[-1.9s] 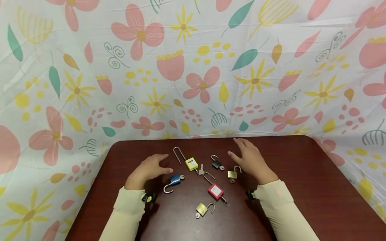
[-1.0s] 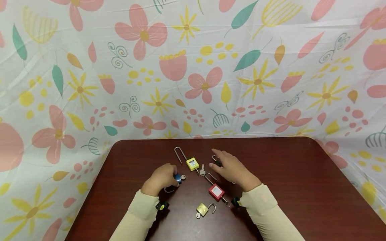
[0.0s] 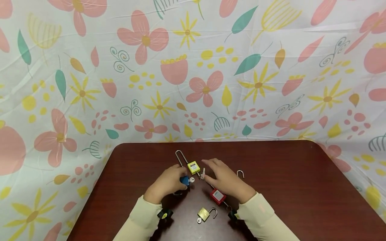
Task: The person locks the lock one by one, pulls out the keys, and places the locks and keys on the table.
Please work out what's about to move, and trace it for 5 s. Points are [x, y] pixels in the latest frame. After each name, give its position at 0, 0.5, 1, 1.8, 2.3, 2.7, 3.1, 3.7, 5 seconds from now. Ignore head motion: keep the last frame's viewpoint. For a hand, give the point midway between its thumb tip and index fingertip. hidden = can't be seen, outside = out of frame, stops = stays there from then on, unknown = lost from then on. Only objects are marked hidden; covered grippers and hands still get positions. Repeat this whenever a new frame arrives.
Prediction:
blue padlock: [185, 181] [193, 179] [196, 175] [202, 161] [199, 166] [202, 162] [204, 162] [205, 163] [200, 163]
small round-headed silver key: [192, 180] [198, 177] [205, 173] [211, 161] [212, 161] [213, 161] [214, 161] [215, 161] hidden
left hand: [194, 183] [204, 180] [205, 175] [201, 168] [198, 163] [199, 163] [200, 163] [202, 166] [199, 164]
right hand: [208, 168] [203, 174] [204, 170] [210, 161] [207, 166] [211, 160] [212, 159] [212, 160] [210, 161]

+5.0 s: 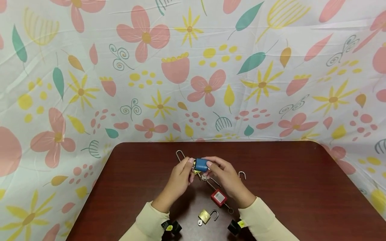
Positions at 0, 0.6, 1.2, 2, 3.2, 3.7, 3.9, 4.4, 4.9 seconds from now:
blue padlock: [201, 165] [198, 164] [197, 162] [194, 161] [170, 156] [161, 162] [159, 166] [158, 171] [158, 174]
small round-headed silver key: hidden [205, 169] [202, 169] [200, 168] [224, 160] [242, 163] [248, 166] [258, 171] [259, 173]
left hand: [200, 165] [199, 161] [202, 159] [200, 157] [175, 152] [166, 157] [165, 161] [164, 167] [164, 169]
right hand: [211, 162] [209, 172] [207, 173] [204, 171] [233, 164] [249, 166] [256, 169] [266, 173] [268, 175]

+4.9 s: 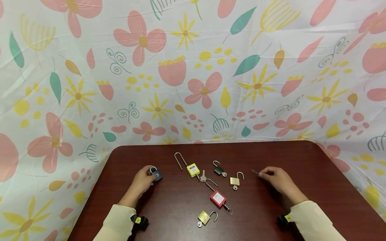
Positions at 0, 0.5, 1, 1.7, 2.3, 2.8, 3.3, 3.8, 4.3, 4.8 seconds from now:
red long-shackle padlock: [218, 198] [218, 198] [218, 198] [218, 198] [218, 198] [217, 198] [218, 198] [218, 198] [219, 193] [220, 187]
large silver key with ring: [227, 209] [227, 209] [227, 209] [227, 209] [227, 209] [228, 209] [229, 211] [229, 206] [228, 201] [228, 196]
left hand: [162, 171] [160, 172] [160, 171] [161, 172] [161, 172] [161, 172] [160, 173] [160, 171] [165, 165] [185, 167]
right hand: [265, 175] [266, 174] [267, 174] [255, 174] [230, 188] [225, 194] [223, 197] [223, 197] [225, 190] [227, 183]

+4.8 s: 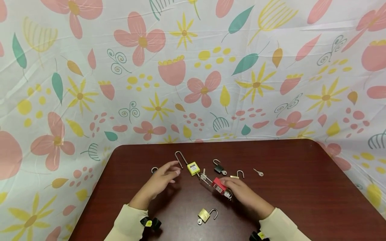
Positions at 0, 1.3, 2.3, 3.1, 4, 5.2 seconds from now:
red long-shackle padlock: [220, 185] [213, 164] [208, 167] [205, 166] [207, 165] [198, 160]
large silver key with ring: [228, 194] hidden [216, 175] [215, 172] hidden [207, 165]
left hand: [185, 166] [198, 157] [195, 158] [195, 157] [207, 157] [198, 152]
right hand: [227, 181] [218, 161] [215, 165] [209, 166] [211, 165] [214, 167]

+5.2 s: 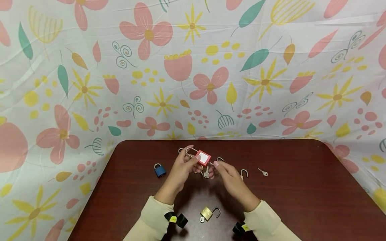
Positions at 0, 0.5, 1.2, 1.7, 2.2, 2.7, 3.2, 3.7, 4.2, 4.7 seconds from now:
red long-shackle padlock: [203, 158] [203, 158] [203, 159] [203, 160] [203, 160] [203, 160] [204, 160] [202, 159] [199, 157] [193, 154]
left hand: [203, 150] [203, 150] [203, 150] [202, 150] [202, 150] [203, 150] [203, 151] [201, 150] [198, 148] [193, 147]

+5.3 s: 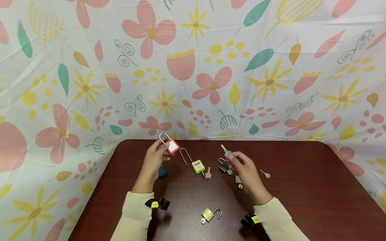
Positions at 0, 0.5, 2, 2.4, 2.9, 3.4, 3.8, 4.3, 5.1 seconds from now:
red long-shackle padlock: [173, 147] [154, 147] [144, 163] stops
large silver key with ring: [227, 153] [241, 148] [268, 157] [268, 160] [268, 160] [266, 160] [268, 161] stops
left hand: [174, 141] [157, 142] [147, 158] [145, 159] [144, 160] [144, 160] [145, 159] [145, 159] [143, 162]
right hand: [234, 157] [247, 151] [277, 156] [277, 160] [280, 163] [278, 159] [259, 154] [233, 175] [213, 211]

